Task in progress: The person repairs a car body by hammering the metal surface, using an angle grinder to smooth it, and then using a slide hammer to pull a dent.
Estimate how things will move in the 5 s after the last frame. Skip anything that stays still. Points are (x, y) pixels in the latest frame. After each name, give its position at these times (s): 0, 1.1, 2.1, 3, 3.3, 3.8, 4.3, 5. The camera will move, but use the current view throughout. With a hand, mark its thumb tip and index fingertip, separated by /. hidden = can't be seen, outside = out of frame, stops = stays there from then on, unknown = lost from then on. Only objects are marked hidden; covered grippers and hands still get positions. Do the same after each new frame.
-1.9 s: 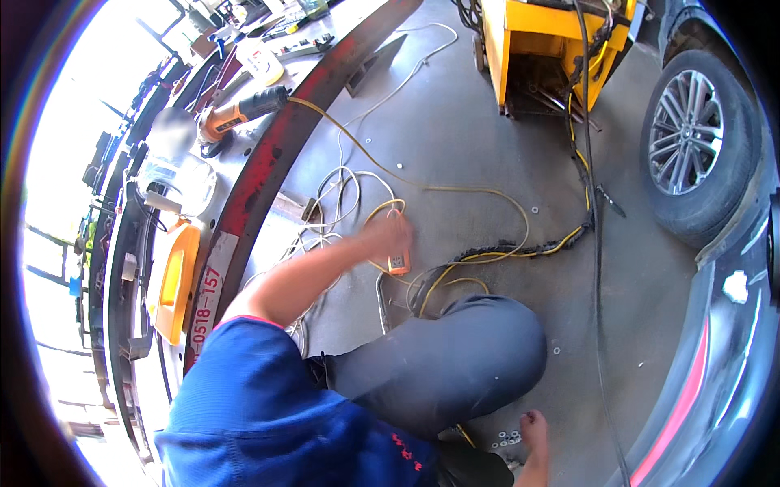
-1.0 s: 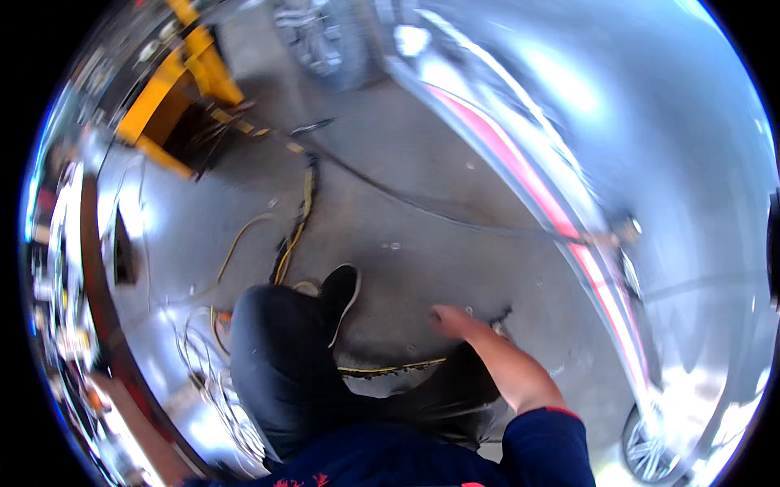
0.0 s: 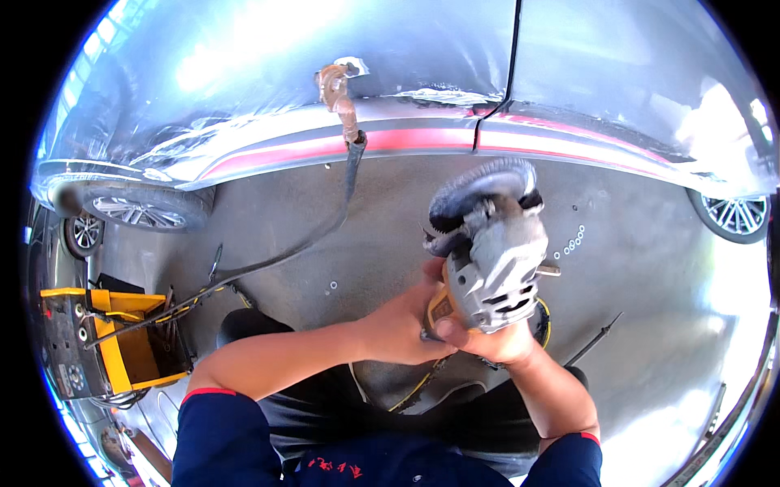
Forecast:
orange angle grinder: (481, 268) (454, 217) (457, 212) (459, 214) (464, 215) (478, 259) (475, 292) (445, 280)
left hand: (456, 350)/(466, 292) (435, 333)/(453, 261) (436, 333)/(456, 261) (437, 332)/(457, 263) (435, 331)/(456, 262) (431, 354)/(453, 288) (422, 367)/(447, 325) (378, 355)/(404, 316)
right hand: (436, 335)/(440, 264) (393, 257)/(405, 225) (398, 250)/(410, 218) (407, 251)/(417, 223) (405, 250)/(416, 220) (436, 288)/(444, 251) (498, 277)/(464, 277) (439, 282)/(435, 266)

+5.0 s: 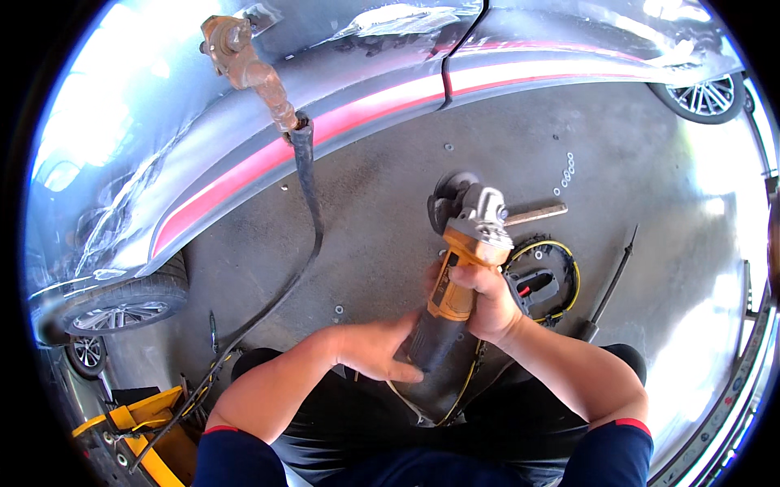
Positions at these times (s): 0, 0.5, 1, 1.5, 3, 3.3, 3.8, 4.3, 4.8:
orange angle grinder: (462, 265) (456, 203) (422, 179) (423, 179) (452, 166) (457, 161) (455, 161) (460, 162) (453, 162)
left hand: (419, 376)/(430, 320) (445, 310)/(437, 258) (442, 274)/(427, 221) (441, 274)/(429, 222) (453, 286)/(440, 231) (454, 289)/(440, 232) stops
right hand: (459, 271)/(445, 254) (415, 255)/(416, 206) (378, 231)/(384, 181) (374, 228)/(386, 176) (410, 212)/(418, 175) (418, 210)/(424, 174) (417, 210)/(424, 176) (427, 211)/(427, 176) (428, 221)/(420, 169)

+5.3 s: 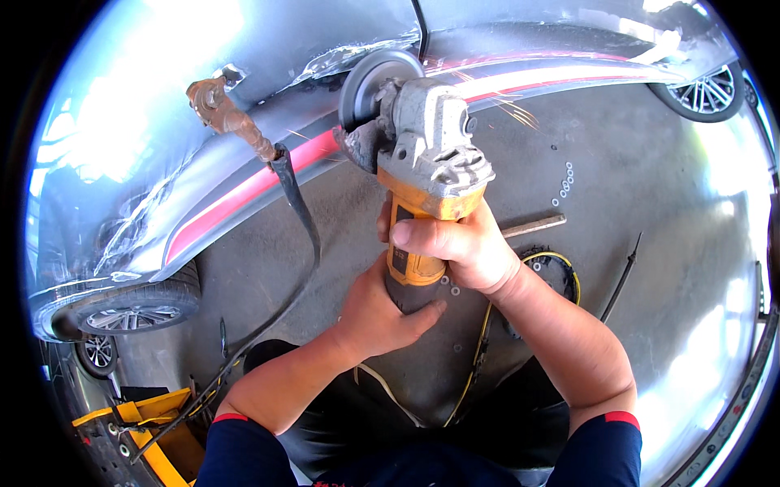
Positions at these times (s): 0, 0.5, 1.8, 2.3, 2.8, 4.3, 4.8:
orange angle grinder: (427, 180) (434, 182) (372, 175) (349, 178) (322, 184) (283, 202) (299, 190)
left hand: (438, 303)/(418, 256) (438, 306)/(418, 257) (434, 313)/(422, 261) (429, 319)/(426, 263) stops
right hand: (403, 233)/(387, 187) (407, 236)/(383, 190) (374, 244)/(374, 209) (365, 232)/(377, 193) (363, 234)/(377, 196) (357, 237)/(371, 205) (370, 238)/(383, 189)

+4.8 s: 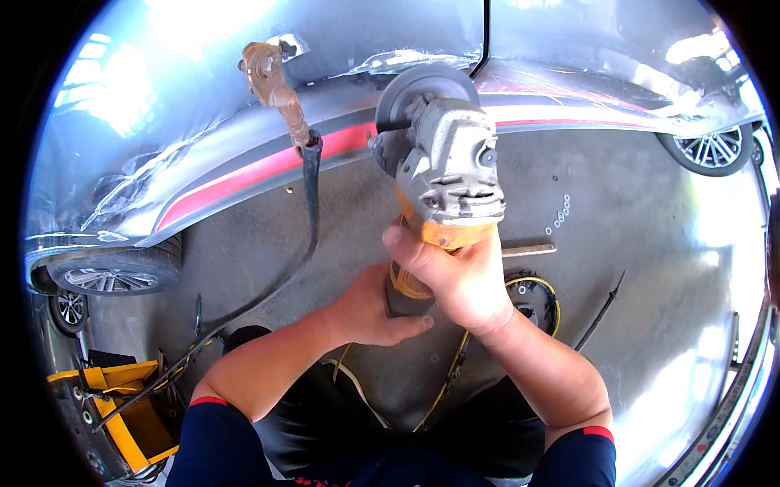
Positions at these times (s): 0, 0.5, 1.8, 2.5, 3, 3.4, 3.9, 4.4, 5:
orange angle grinder: (444, 205) (436, 207) (409, 284) (356, 271) stops
wooden-handled body hammer: (518, 252) (518, 252) (518, 252) (518, 252) (493, 265) (485, 257) (487, 171) (488, 177) (463, 175)
left hand: (428, 324)/(430, 276) (428, 321)/(430, 273) (386, 337)/(377, 320) (381, 381)/(380, 362) (400, 369)/(398, 352) (408, 384)/(409, 367) (396, 399)/(400, 377) stops
right hand: (389, 243)/(406, 195) (386, 240)/(399, 207) (406, 282)/(407, 276) (350, 271)/(366, 261) (503, 271)/(508, 256) (487, 269)/(493, 260) (490, 166)/(494, 170) (488, 160)/(492, 161) (474, 159)/(479, 160)

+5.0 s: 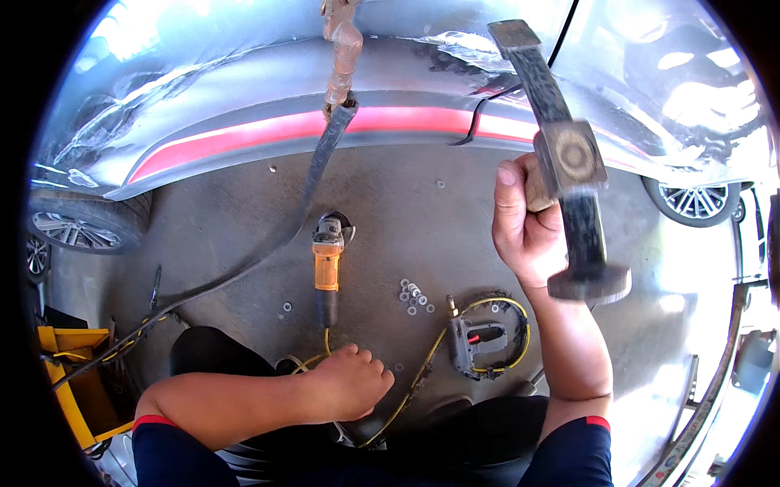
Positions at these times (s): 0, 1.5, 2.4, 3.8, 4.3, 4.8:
wooden-handled body hammer: (558, 170) (478, 257) stops
grey spot welding gun with red trigger: (473, 341) (473, 341) (426, 332) (421, 333) (432, 371) (418, 372)
short metal electrode tip: (451, 301) (451, 301) (415, 298) (433, 281) (435, 336) (439, 296)
left hand: (365, 401)/(372, 381) (353, 399)/(373, 373) (374, 376)/(374, 343) (407, 365)/(401, 348) (394, 406)/(402, 373) (397, 390)/(400, 367)
right hand: (501, 166)/(504, 169) (490, 264)/(486, 246) (399, 338)/(423, 321) (400, 298)/(432, 313) (396, 356)/(431, 346) (424, 322)/(404, 295)

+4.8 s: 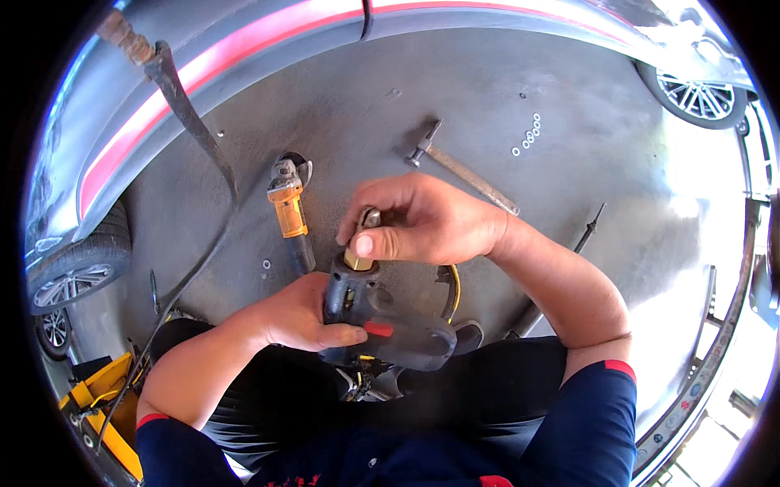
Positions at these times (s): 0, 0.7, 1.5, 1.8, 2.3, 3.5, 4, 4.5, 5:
grey spot welding gun with red trigger: (372, 319) (384, 326) outside hidden outside outside hidden hidden hidden
short metal electrode tip: (369, 220) (436, 186) hidden hidden hidden hidden hidden hidden hidden
left hand: (362, 339)/(367, 310) (400, 357)/(390, 330) outside unknown
right hand: (359, 258)/(338, 227) (433, 196)/(436, 184) (294, 330)/(302, 320) (441, 443)/(423, 422) (554, 470)/(555, 444) outside outside unknown

